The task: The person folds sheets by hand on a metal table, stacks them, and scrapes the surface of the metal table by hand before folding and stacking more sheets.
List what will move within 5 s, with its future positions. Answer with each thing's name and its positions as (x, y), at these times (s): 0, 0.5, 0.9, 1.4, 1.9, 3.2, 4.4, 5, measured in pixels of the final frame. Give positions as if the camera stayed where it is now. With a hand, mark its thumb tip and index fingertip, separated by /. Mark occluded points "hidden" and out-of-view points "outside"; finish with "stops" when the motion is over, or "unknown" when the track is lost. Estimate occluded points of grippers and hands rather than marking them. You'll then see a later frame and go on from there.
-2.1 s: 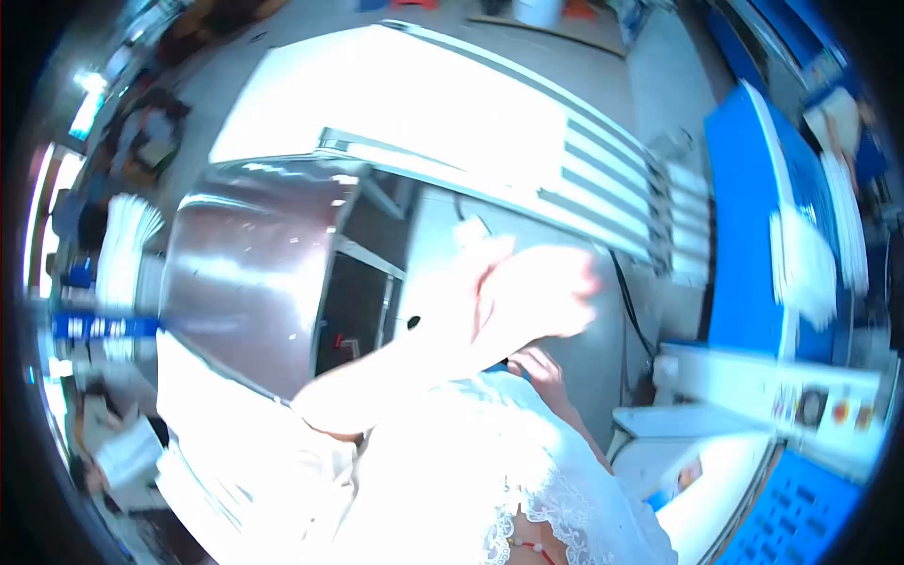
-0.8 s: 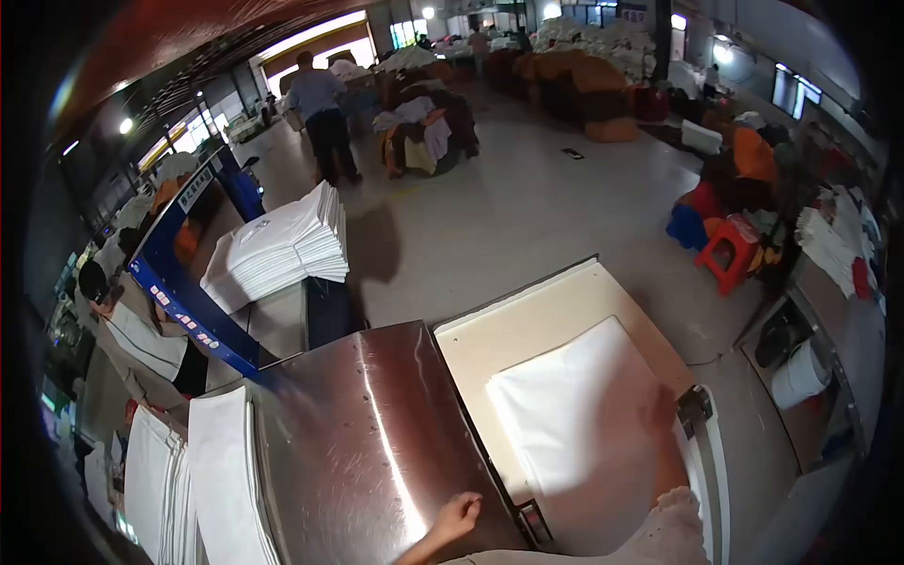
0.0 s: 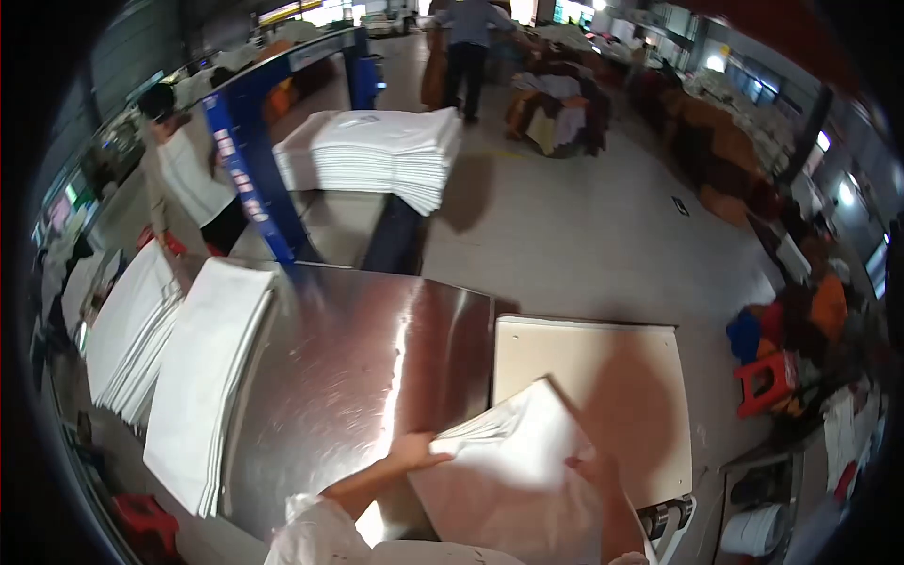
stack of folded white sheets: (511, 480) (394, 452) (371, 404) (382, 401) (394, 397) (380, 332) stops
white sheet: hidden hidden hidden hidden hidden (268, 421) (282, 474) (214, 421)
left hand: (451, 461)/(434, 439) outside/(325, 563) (226, 493)/(218, 481) (249, 507)/(243, 497) (132, 446)/(147, 441) (150, 437)/(150, 436) (289, 542)/(302, 540) (156, 417)/(161, 415)
right hand: (566, 462)/(588, 445) (288, 475)/(289, 457) (286, 503)/(282, 481) (352, 525)/(367, 511) (362, 485)/(376, 481) (262, 453)/(269, 440) (326, 559)/(334, 558) (360, 556)/(383, 555)

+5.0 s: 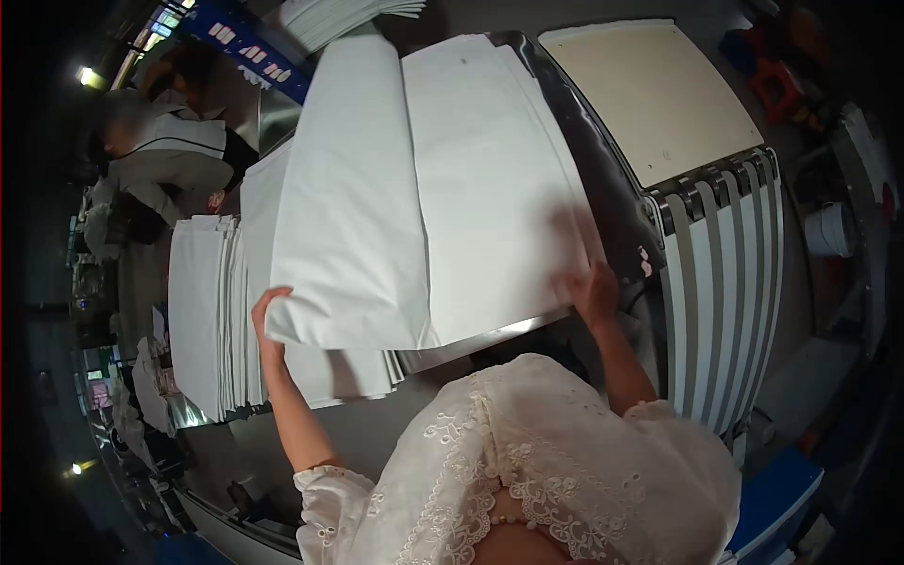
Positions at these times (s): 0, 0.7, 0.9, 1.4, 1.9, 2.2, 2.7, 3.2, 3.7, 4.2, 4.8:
stack of folded white sheets: (497, 191) (497, 191) (497, 191) (497, 191) (497, 191) (497, 191) (497, 191) (497, 191) (497, 191) (487, 184) (467, 179)
white sheet: (360, 212) (354, 342) (375, 304) (395, 202) (386, 204) (363, 253) (310, 277) (315, 289) (323, 285) (315, 286) (315, 286)
left hand: (283, 302)/(288, 293) (228, 403)/(230, 391) (239, 366)/(245, 358) (298, 297)/(292, 294) (302, 307)/(295, 287) (278, 383)/(271, 374) (289, 389)/(293, 391) (278, 388)/(287, 389) (270, 397)/(269, 398) (451, 321)/(443, 313) (340, 328)/(353, 305)
right hand: (572, 277)/(591, 258) (683, 342)/(668, 310) (635, 252)/(626, 242) (536, 171)/(532, 183) (504, 201)/(497, 211) (446, 4)/(440, 14) (266, 246)/(277, 230) (353, 317)/(374, 315) (376, 334)/(383, 313) (568, 253)/(581, 230) (508, 199)/(510, 195)

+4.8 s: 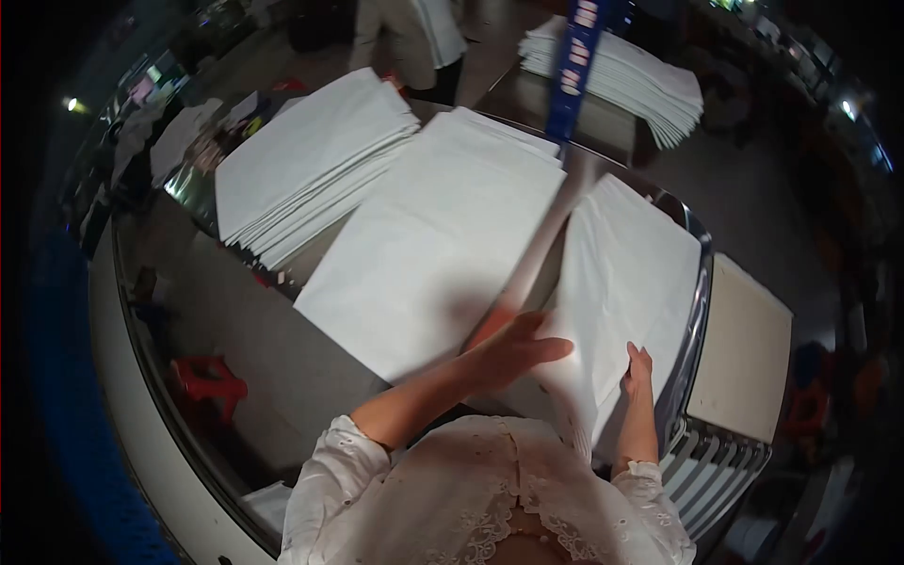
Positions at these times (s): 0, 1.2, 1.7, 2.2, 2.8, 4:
white sheet: hidden (434, 238) (428, 243) (428, 243) (413, 246) (349, 238)
left hand: (567, 348)/(571, 337) (304, 290)/(304, 296) (511, 392)/(501, 381) (516, 372)/(512, 359) (406, 372)/(407, 359) (184, 228)/(191, 222)
right hand: (630, 342)/(629, 339) (522, 271)/(543, 260) (638, 412)/(652, 412) (649, 407)/(662, 403) (451, 338)/(454, 331) (451, 306)/(459, 305)

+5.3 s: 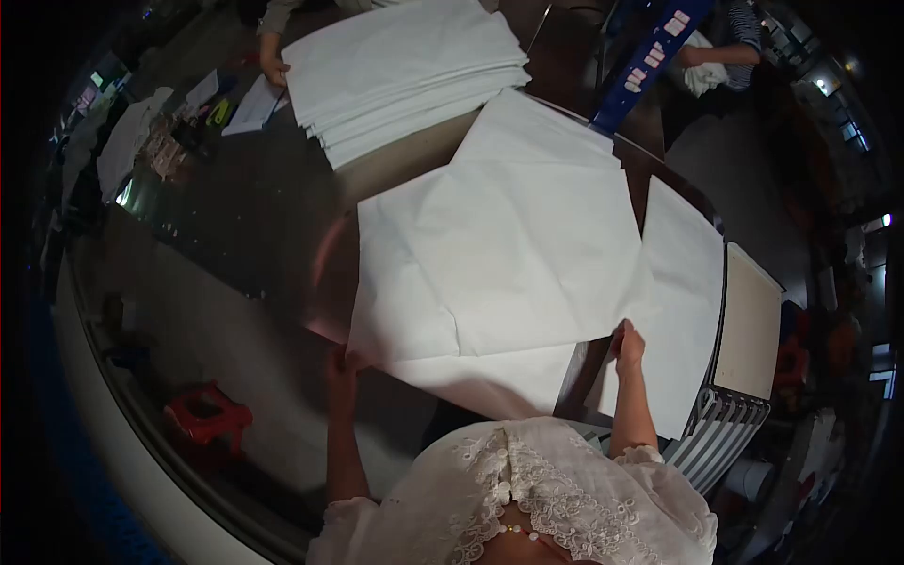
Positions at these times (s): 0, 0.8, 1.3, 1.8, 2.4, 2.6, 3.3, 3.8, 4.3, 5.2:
stack of folded white sheets: (681, 304) (681, 304) (681, 304) (681, 304) (681, 304) (681, 304) (681, 304) (677, 324) (710, 332) (668, 308)
white sheet: (494, 261) (557, 262) (695, 364) (516, 265) (517, 266) (504, 263) (518, 265) (518, 265) (518, 265) hidden
bundle of folded white sheets: hidden hidden hidden hidden hidden hidden (678, 327) (687, 328) (717, 335) (500, 271)
left hand: (352, 349)/(348, 343) (354, 390)/(347, 365) (477, 498)/(505, 483) (410, 360)/(408, 333) (372, 333)/(385, 307) (367, 362)/(373, 335) (458, 378)/(456, 356) (615, 393)/(601, 390) (754, 395)/(753, 385) (369, 345)/(378, 346)
right hand: (625, 319)/(618, 331) (746, 282)/(732, 277) unknown

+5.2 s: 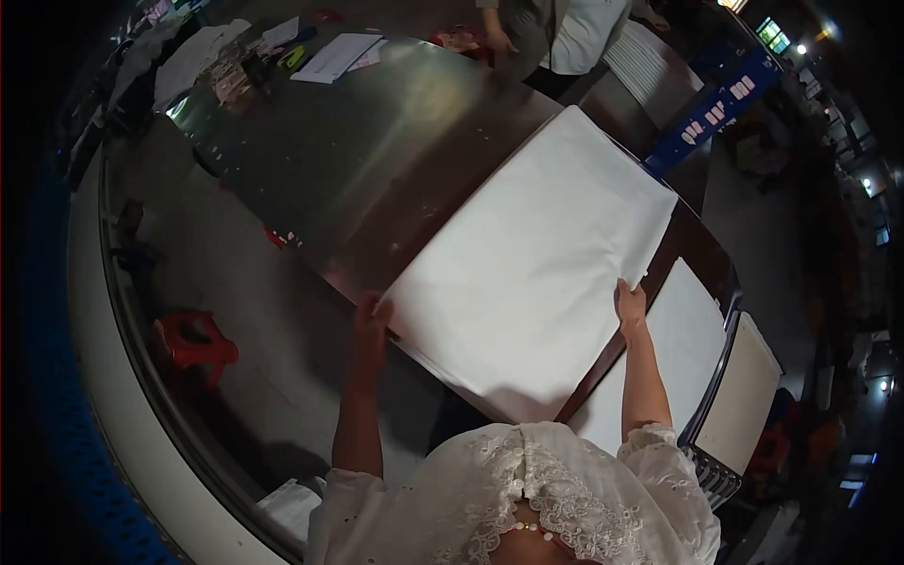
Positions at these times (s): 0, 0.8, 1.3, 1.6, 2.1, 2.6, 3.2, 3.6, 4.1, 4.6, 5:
stack of folded white sheets: (675, 346) (669, 386) (693, 399) (670, 384) (414, 169) (380, 148) stops
thick stack of folded white sheets: (523, 275) (523, 275) (523, 275) (523, 275) (523, 275) (541, 246) (553, 240) (528, 210) (536, 204) (530, 209) (530, 209)
left hand: (386, 296)/(393, 301) (575, 422)/(569, 404) (687, 462)/(682, 449) (672, 449)/(677, 438) (282, 196)/(281, 194) (469, 208)/(467, 201) (509, 177)/(491, 169) (476, 159)/(465, 159) (523, 317)/(538, 295) (544, 359)/(562, 340) (581, 365)/(582, 337)
right hand: (620, 279)/(619, 276) (664, 448)/(677, 447) (655, 456)/(639, 448) (680, 385)/(680, 374) (485, 186)/(486, 184) (587, 285)/(606, 275) (609, 291)/(601, 306) (594, 248)/(603, 269) (588, 296)/(592, 306) (574, 391)/(591, 371) (623, 452)/(640, 432)

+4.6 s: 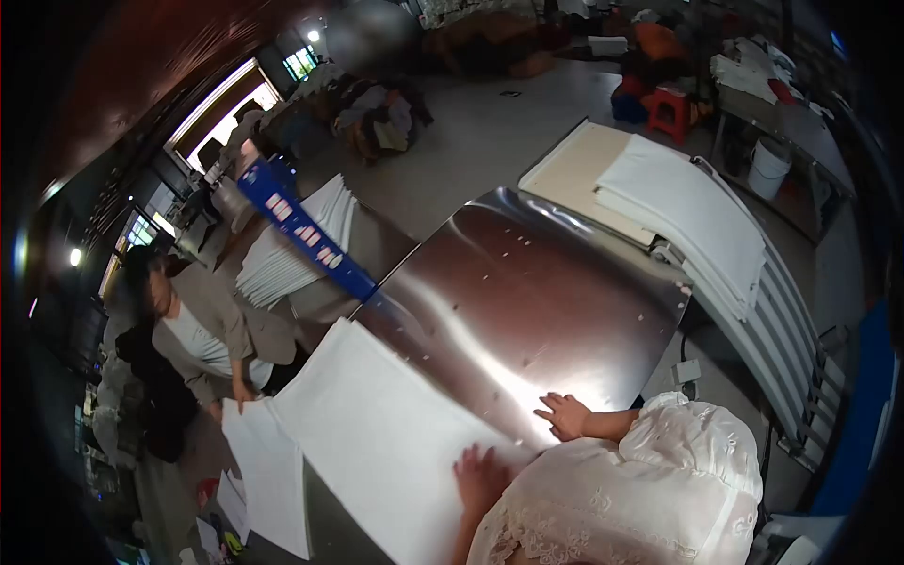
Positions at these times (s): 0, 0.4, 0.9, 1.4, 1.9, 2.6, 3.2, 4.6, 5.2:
stack of folded white sheets: (685, 219) (685, 219) (685, 219) (652, 199) (639, 198) (601, 275) (555, 295) (565, 283) (557, 287)
left hand: (504, 467)/(491, 450) (518, 434)/(492, 428) (547, 397)/(522, 398) (595, 335)/(570, 336) (595, 172)/(575, 168) (633, 349)/(622, 372) (624, 374)/(616, 370) (606, 265)/(609, 276) (580, 391)/(569, 400)
right hand: (553, 429)/(536, 411) (635, 363)/(616, 345) (647, 324)/(630, 309) (661, 172)/(658, 150) (652, 166)/(651, 166) (584, 243)/(556, 236) (569, 339)/(548, 327) (621, 244)/(626, 244) (629, 269)/(637, 263)

